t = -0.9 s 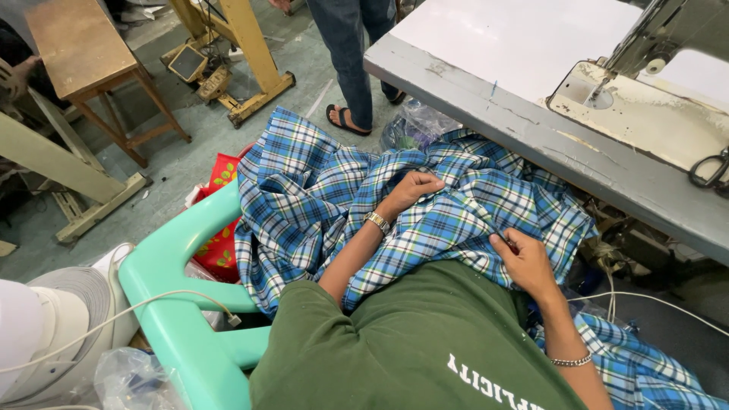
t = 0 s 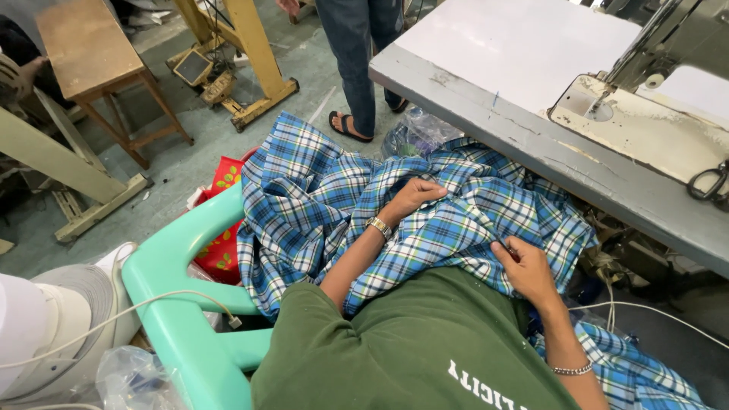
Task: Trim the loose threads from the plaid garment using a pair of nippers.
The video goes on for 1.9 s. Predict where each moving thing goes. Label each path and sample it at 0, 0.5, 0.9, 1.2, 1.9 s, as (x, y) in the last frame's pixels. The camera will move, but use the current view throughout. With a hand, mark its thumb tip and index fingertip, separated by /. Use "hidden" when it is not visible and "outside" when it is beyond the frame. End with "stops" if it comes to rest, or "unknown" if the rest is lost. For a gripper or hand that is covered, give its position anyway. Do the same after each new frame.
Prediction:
blue plaid garment: (456, 222) (454, 222) (455, 220) (459, 220) (495, 182)
left hand: (443, 193)/(447, 193) (445, 189)/(450, 187) (444, 190)/(448, 188) (442, 191)/(447, 191) (532, 72)/(524, 100)
right hand: (494, 246)/(506, 261) (495, 246)/(506, 260) (494, 245)/(509, 261) (495, 245)/(508, 261) (616, 58)/(608, 88)

